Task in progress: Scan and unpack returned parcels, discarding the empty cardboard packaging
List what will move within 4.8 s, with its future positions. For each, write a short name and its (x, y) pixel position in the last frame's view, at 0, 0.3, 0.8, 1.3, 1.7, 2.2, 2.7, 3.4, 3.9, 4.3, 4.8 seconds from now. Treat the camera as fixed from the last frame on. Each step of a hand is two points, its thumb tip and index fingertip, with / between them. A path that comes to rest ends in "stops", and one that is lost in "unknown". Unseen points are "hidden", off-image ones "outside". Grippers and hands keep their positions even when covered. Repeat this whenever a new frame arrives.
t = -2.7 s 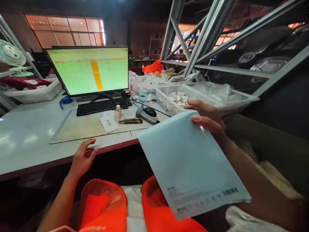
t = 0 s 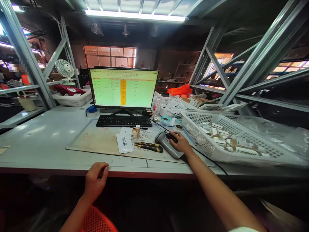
left hand: (106, 167)/(108, 166) (108, 165)/(109, 165) (122, 125)/(122, 127) (142, 127)/(143, 122) (145, 128)/(145, 122) (145, 127)/(146, 121) (145, 127)/(145, 121) (145, 127)/(145, 122) (145, 127)/(146, 122) (145, 127)/(146, 122) (144, 121)/(145, 115)

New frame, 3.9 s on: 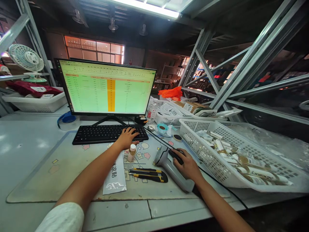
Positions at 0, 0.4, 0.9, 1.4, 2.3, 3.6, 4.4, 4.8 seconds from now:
grey barcode scanner: (172, 169) (172, 169) (172, 169) (172, 169) (170, 168) (147, 171) outside outside
small white-capped bottle: (132, 153) (132, 153) (132, 153) (132, 153) (127, 154) (85, 154) stops
pink and white printed sachet: (114, 174) (114, 174) (114, 174) (114, 174) (114, 174) (112, 174) (104, 196) (101, 195)
left hand: (139, 142)/(139, 134) (139, 142)/(140, 134) (139, 135)/(139, 126) (128, 144)/(127, 136) (125, 148)/(127, 145) (113, 181)/(115, 157) (95, 215)/(104, 202) (99, 231)/(108, 219)
right hand: (174, 157)/(171, 150) (174, 158)/(171, 150) (173, 158)/(169, 151) (172, 158)/(168, 150) (166, 166)/(168, 171) (147, 168)/(155, 171) (145, 222)/(150, 209) outside/(144, 224)

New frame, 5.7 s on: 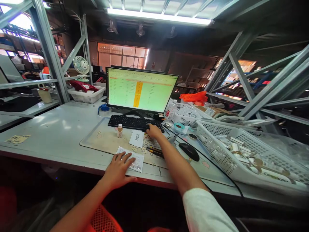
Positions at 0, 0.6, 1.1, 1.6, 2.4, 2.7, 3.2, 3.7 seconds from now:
grey barcode scanner: (177, 148) (177, 148) (177, 148) (177, 148) (177, 148) (177, 148) (177, 148) (167, 148)
small white-capped bottle: (120, 131) (120, 131) (120, 131) (120, 131) (120, 130) (126, 141) hidden hidden
pink and white printed sachet: (131, 159) (126, 162) (119, 150) (132, 191) hidden hidden hidden hidden
white printed sachet: (137, 138) (136, 142) (133, 161) (143, 176) hidden hidden hidden hidden
left hand: (136, 180)/(135, 159) (124, 163)/(129, 161) (117, 152)/(118, 153) (135, 180)/(138, 181) (124, 132)/(117, 124) (128, 143)/(129, 139) (128, 138)/(126, 136) (126, 139)/(126, 139)
right hand: (148, 132)/(147, 128) (127, 133)/(128, 130) (132, 182)/(125, 161) (144, 182)/(139, 163) (160, 120)/(159, 120) (124, 146)/(124, 134) (207, 126)/(199, 131) (163, 150)/(166, 143)

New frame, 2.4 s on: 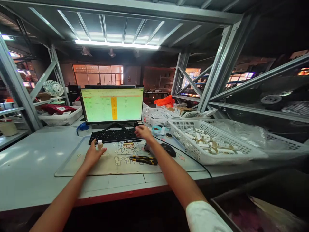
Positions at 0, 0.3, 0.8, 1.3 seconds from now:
grey barcode scanner: (149, 147) (149, 147) (149, 147) (144, 152)
small white-capped bottle: (100, 146) (108, 156) hidden hidden
left hand: (105, 147)/(97, 141) (110, 158)/(111, 153) (109, 153)/(108, 151) (108, 154)/(108, 154)
right hand: (135, 129)/(135, 129) (106, 162)/(105, 150) (171, 125)/(168, 130) (145, 156)/(146, 148)

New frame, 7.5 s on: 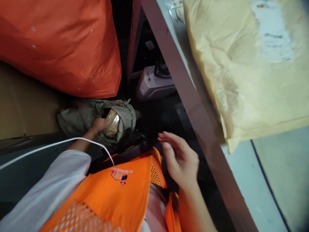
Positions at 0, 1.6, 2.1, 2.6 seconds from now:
taped brown cardboard box: (112, 123) hidden hidden outside

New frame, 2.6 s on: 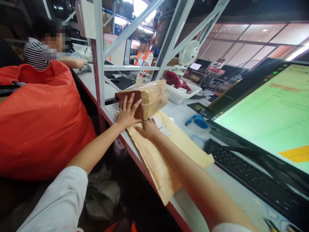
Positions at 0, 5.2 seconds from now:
grey-green woven sack: (103, 197) (82, 186)
right hand: (136, 126)/(139, 122) (101, 182)/(99, 183)

